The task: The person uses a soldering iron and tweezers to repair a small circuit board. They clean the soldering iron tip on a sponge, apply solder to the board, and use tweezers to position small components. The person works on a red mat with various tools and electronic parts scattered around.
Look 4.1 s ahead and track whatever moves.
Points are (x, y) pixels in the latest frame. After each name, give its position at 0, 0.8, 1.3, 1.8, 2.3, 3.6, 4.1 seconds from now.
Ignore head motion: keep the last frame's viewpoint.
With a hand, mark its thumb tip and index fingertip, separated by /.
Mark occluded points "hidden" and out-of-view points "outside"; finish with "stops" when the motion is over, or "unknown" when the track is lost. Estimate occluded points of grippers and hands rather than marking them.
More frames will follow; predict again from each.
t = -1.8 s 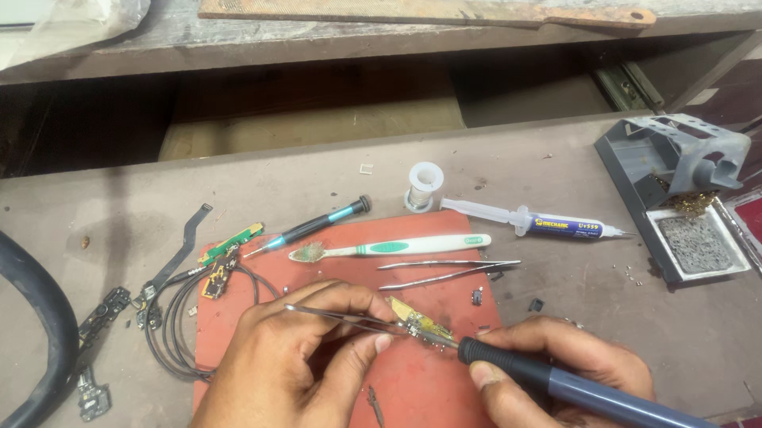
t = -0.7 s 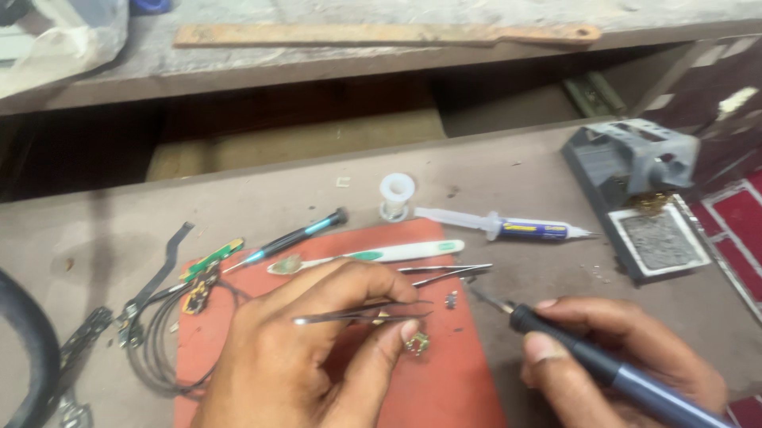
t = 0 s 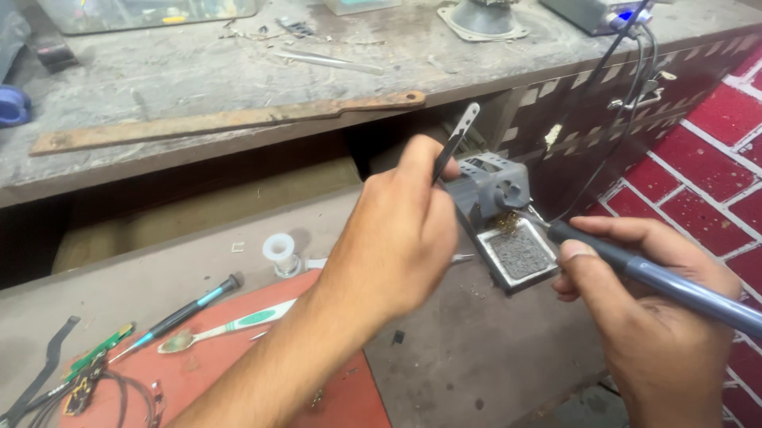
blue-grey soldering iron: (649, 272) (647, 264) (649, 246) (637, 247) (645, 225) (656, 236) (644, 250)
dark metal tweezers: (452, 145) (494, 148) (516, 150) (530, 131) stops
left hand: (432, 187)/(446, 168) (491, 157)/(497, 141) (511, 166)/(511, 154) (520, 150)/(519, 130) (512, 158)/(509, 139) stops
right hand: (572, 246)/(578, 226) (566, 233)/(571, 214) (566, 213)/(571, 191) (558, 210)/(564, 193) (563, 198)/(565, 181) (569, 196)/(565, 194) (564, 204)/(569, 202)

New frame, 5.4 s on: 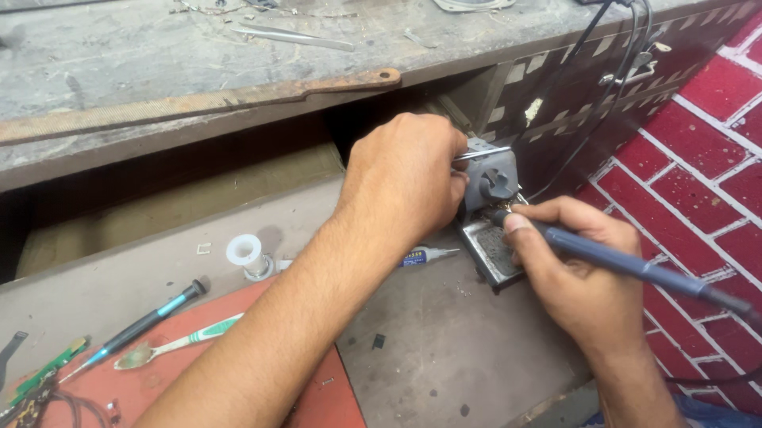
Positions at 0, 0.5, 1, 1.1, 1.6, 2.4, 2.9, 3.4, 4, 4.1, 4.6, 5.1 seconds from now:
blue-grey soldering iron: (589, 251) (589, 255) (610, 270) (595, 267) (576, 257) (583, 261) (581, 258) (584, 257) (581, 278) (583, 281) (578, 280) (591, 274)
right hand: (511, 217)/(507, 212) (519, 213)/(525, 206) (537, 228)/(538, 221) (517, 228)/(520, 220) (507, 219)/(513, 207) (509, 224)/(512, 210) (511, 221)/(513, 208) (516, 218)/(522, 208) (515, 231)/(525, 221) (513, 238)/(518, 231) stops

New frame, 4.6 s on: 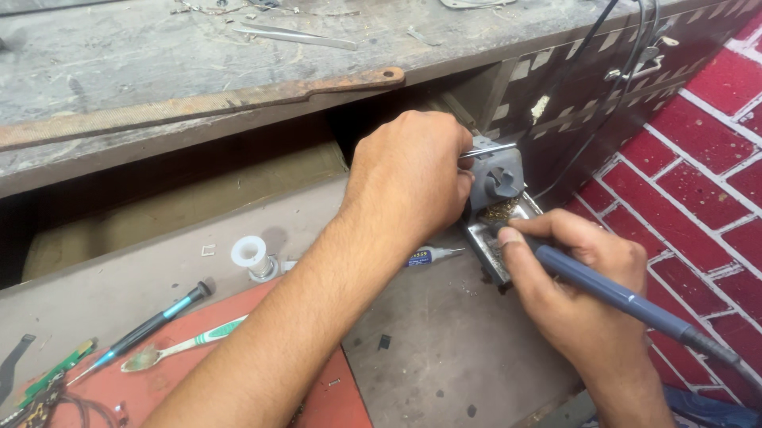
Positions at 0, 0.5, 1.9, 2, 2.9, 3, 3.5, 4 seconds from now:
blue-grey soldering iron: (583, 277) (597, 271) (681, 304) (682, 305) (540, 348) (521, 344) (450, 299) (456, 300)
dark metal tweezers: (476, 152) (477, 154) (476, 157) (474, 160) (177, 256) (190, 258) (218, 250) (216, 301)
white solder wire spool: (256, 259) (256, 259) (256, 259) (256, 259) (256, 259) (256, 259) (245, 264) (253, 300)
left hand: (461, 180)/(461, 166) (463, 181)/(462, 162) (453, 180)/(460, 158) (457, 179)/(461, 161) (201, 279)/(234, 260) (232, 279)/(239, 252) (242, 274)/(232, 245) (243, 315)/(239, 264)
right hand: (512, 231)/(516, 225) (517, 233)/(518, 227) (649, 272)/(604, 258) (653, 274)/(607, 259) (492, 316)/(455, 303) (472, 311)/(435, 297) (398, 289)/(380, 265) (411, 284)/(400, 290)

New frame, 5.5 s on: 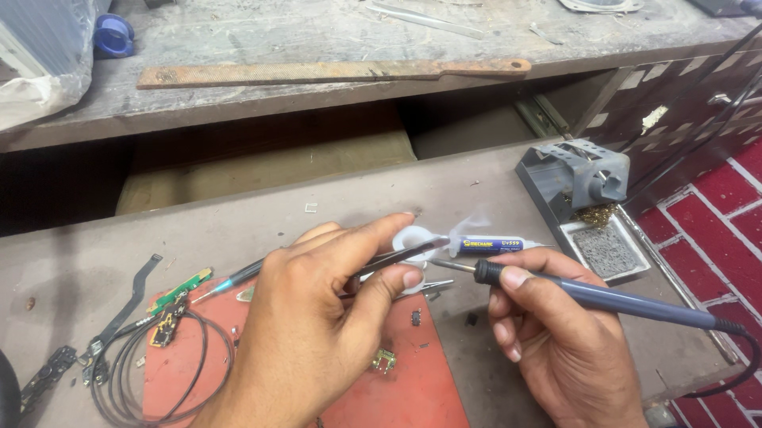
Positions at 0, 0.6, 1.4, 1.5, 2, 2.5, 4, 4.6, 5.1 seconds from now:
dark metal tweezers: (393, 258) (394, 258) (397, 258) (397, 258) (395, 258) (390, 262) (390, 259) (389, 252) (340, 175)
white solder wire spool: (412, 258) (412, 258) (413, 259) (413, 259) (411, 257) (412, 257) (410, 258) (408, 251) (343, 197)
left hand: (406, 272)/(405, 218) (405, 272)/(404, 217) (408, 273)/(407, 218) (407, 273)/(406, 218) (405, 270)/(404, 216) (406, 273)/(407, 215) (404, 271)/(404, 214) (401, 264)/(400, 208) (346, 200)/(329, 173)
right hand: (520, 275)/(501, 269) (519, 273)/(501, 267) (517, 275)/(500, 268) (520, 275)/(499, 268) (517, 275)/(498, 270) (517, 277)/(493, 268) (512, 286)/(495, 267) (509, 283)/(494, 264) (512, 272)/(496, 253)

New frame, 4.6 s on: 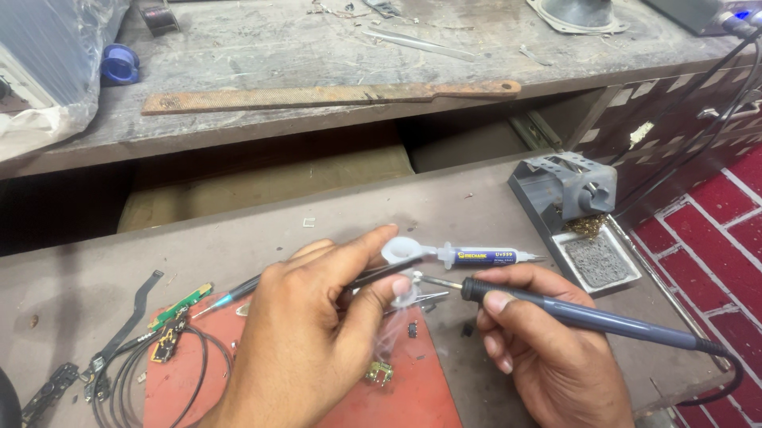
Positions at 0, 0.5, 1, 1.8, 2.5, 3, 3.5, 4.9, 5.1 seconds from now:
blue-grey soldering iron: (557, 310) (559, 307) (560, 310) (504, 407) (496, 409) (491, 410) (448, 422) outside outside
dark metal tweezers: (383, 272) (337, 199) (246, 210) (258, 365) (279, 369) stops
white solder wire spool: (402, 270) (341, 218) (342, 227) stops
left hand: (395, 284)/(393, 231) (343, 223)/(327, 197) (250, 254)/(258, 217) (309, 384)/(307, 370) (315, 380)/(313, 368) stops
right hand: (500, 300)/(486, 281) (503, 290)/(488, 271) (501, 294)/(487, 271) (441, 396)/(452, 365) (435, 397)/(444, 373) (433, 403)/(442, 376) outside/(425, 398) outside/(432, 420) outside/(434, 422)

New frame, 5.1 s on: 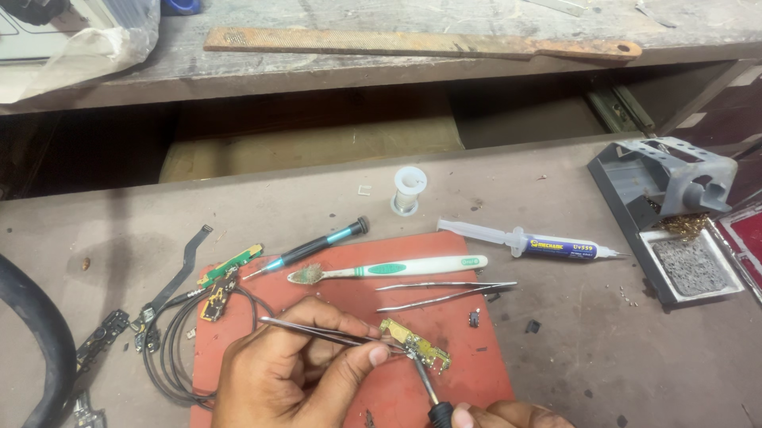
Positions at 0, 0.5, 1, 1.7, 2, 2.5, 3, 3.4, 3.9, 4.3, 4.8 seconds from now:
blue-grey soldering iron: (441, 415) (445, 414) (447, 414) (456, 414) (466, 412) (587, 338) (572, 328) (562, 332) (559, 329) (554, 323) (555, 323)
right hand: (474, 421)/(467, 404) (484, 416)/(472, 400) (486, 414)/(476, 397) (487, 405)/(479, 386) (491, 414)/(484, 386) (539, 345)/(527, 321) (534, 327)/(520, 317) (518, 337)/(523, 334) (516, 335)/(516, 333) (516, 330)/(515, 327) (514, 328)/(512, 329)

